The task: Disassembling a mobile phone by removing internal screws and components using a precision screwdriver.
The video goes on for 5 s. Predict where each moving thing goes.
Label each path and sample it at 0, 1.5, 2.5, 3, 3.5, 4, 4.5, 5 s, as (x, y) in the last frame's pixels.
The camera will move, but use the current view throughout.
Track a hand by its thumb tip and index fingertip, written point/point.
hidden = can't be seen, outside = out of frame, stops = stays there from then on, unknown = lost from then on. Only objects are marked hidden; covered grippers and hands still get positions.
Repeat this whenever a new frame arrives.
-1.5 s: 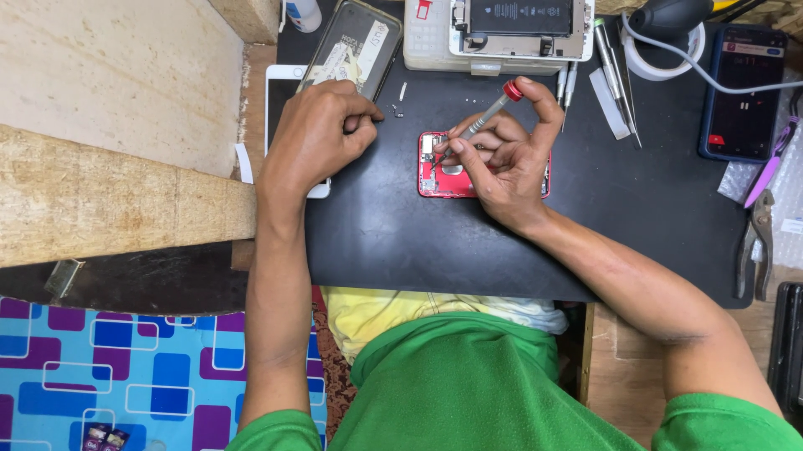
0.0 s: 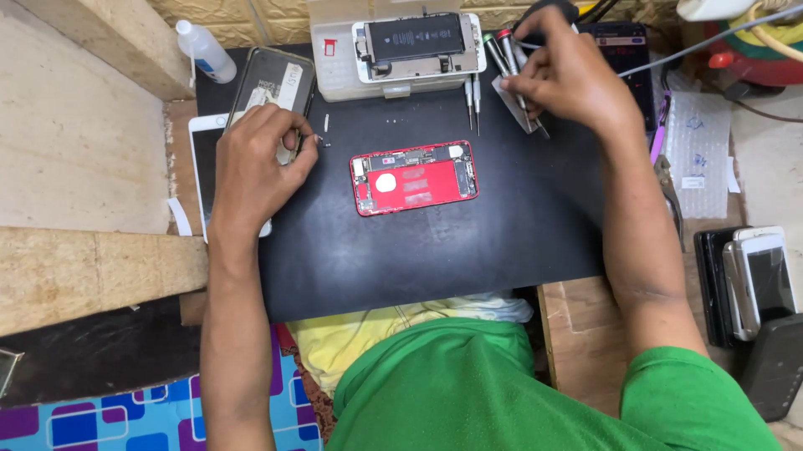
left hand: (303, 135)/(303, 139) (344, 160)/(350, 150) (358, 186)/(352, 150) (329, 164)/(335, 143) (321, 162)/(330, 142) (320, 162)/(332, 145) (323, 162)/(338, 140) (337, 159)/(347, 139)
right hand: (503, 88)/(521, 44) (457, 148)/(451, 141) (376, 198)/(379, 193) (375, 195)/(380, 191) (376, 191)/(364, 194) (371, 191)/(363, 193) (372, 200)/(361, 193) (373, 189)/(377, 193)

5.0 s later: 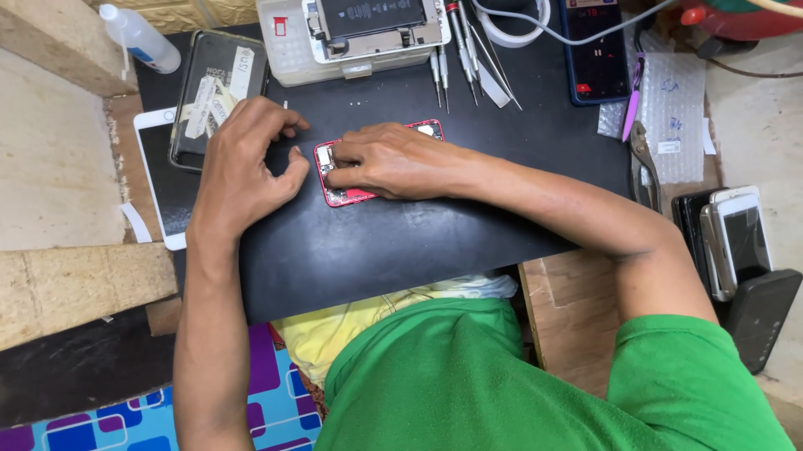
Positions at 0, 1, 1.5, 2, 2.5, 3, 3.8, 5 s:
phone logic board: (362, 146) (362, 146) (382, 140) stops
left hand: (298, 149)/(306, 127) (322, 150)/(314, 138) (370, 180)/(372, 162) (376, 183)/(375, 168) (377, 180)/(378, 165) (355, 157)/(352, 145) (357, 147)/(345, 153) (360, 152)/(349, 145)
right hand: (339, 179)/(344, 183) (400, 156)/(403, 136) (401, 153)/(400, 134) (402, 153)/(400, 135) (403, 151)/(401, 135) (402, 152)/(402, 135) (395, 150)/(390, 154) (400, 148)/(400, 136)

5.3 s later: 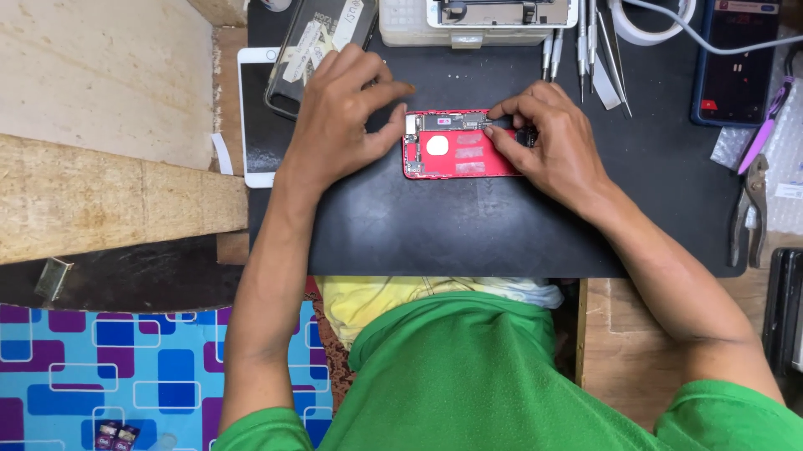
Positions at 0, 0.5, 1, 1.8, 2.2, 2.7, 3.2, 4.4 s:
left hand: (401, 98)/(407, 90) (410, 109)/(411, 103) (410, 109)/(410, 105) (400, 125)/(419, 121) (400, 121)/(410, 120) (406, 123)/(417, 127) (420, 154)/(427, 129) (433, 156)/(424, 109)

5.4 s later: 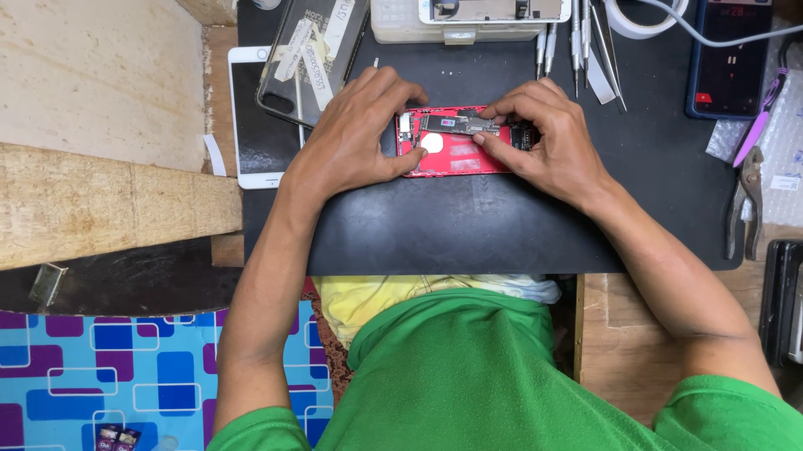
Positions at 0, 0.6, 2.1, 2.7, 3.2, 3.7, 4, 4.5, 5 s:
phone logic board: (459, 124) (460, 124) (416, 52) (410, 48) stops
left hand: (426, 151)/(419, 105) (427, 149)/(419, 105) (378, 52)/(376, 53) (377, 46)/(371, 49) (376, 41)/(371, 42) (377, 41)/(369, 32) (351, 30)/(350, 28) (366, 47)/(346, 51) (445, 191)/(444, 112)
right hand: (477, 135)/(484, 115) (479, 135)/(481, 112) (538, 69)/(532, 72) (528, 75)/(526, 82) (525, 76)/(523, 82) (525, 76)/(524, 83) (527, 76)/(526, 84) (508, 172)/(516, 72) (506, 178)/(515, 94)

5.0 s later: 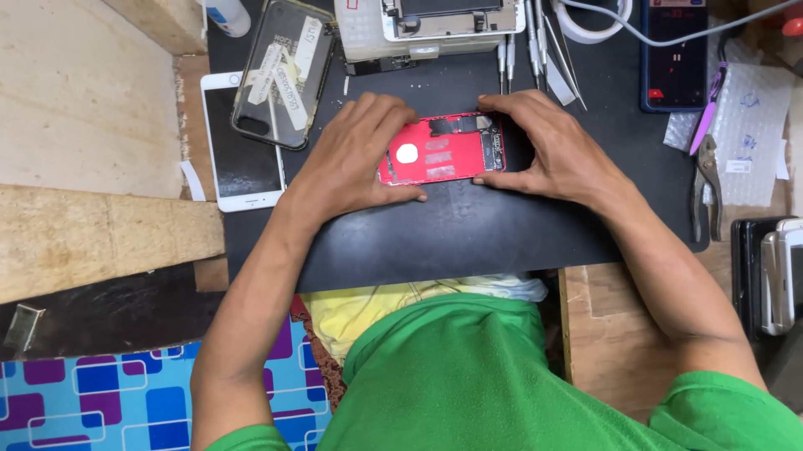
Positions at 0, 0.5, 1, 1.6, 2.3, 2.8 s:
red-capped precision screwdriver: (542, 38) (542, 38) (542, 38) (583, 38) (502, 67) (487, 72)
right hand: (480, 182)/(481, 103) (495, 151)/(503, 94) (526, 52)/(539, 51) (581, 25)/(587, 40) (484, 89)/(534, 33) (474, 92)/(513, 41)

